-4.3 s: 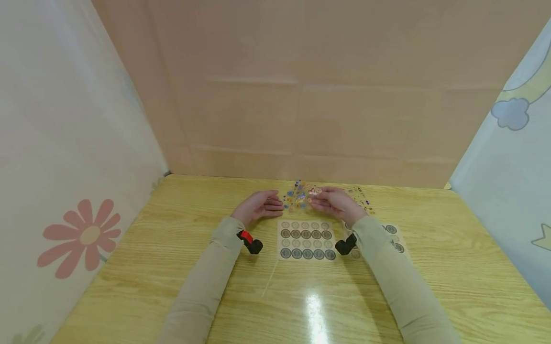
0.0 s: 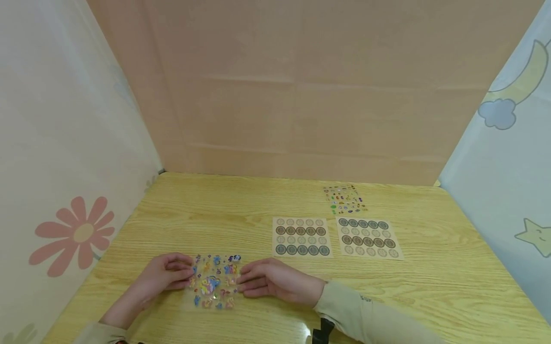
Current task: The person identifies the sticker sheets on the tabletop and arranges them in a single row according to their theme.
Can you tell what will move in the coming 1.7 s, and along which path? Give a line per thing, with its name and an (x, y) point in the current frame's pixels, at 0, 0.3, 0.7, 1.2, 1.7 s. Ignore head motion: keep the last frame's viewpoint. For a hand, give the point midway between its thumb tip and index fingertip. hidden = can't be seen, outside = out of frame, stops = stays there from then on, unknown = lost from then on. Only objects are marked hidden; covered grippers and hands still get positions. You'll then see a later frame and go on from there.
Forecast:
right hand: (244, 279) (244, 274) (247, 270) stops

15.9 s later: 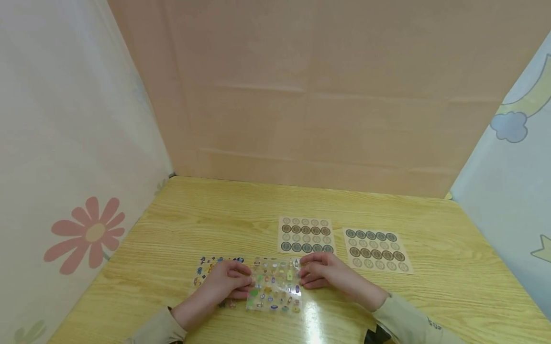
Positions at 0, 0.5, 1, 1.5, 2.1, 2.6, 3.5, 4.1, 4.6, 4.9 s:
left hand: (255, 281) (254, 280) (253, 281) (252, 283) (252, 283) (252, 284) (251, 283) (254, 282) (269, 267) (276, 256)
right hand: (306, 269) (309, 267) (309, 270) (309, 271) (310, 273) (310, 272) (310, 270) (312, 267) (324, 256) (331, 247)

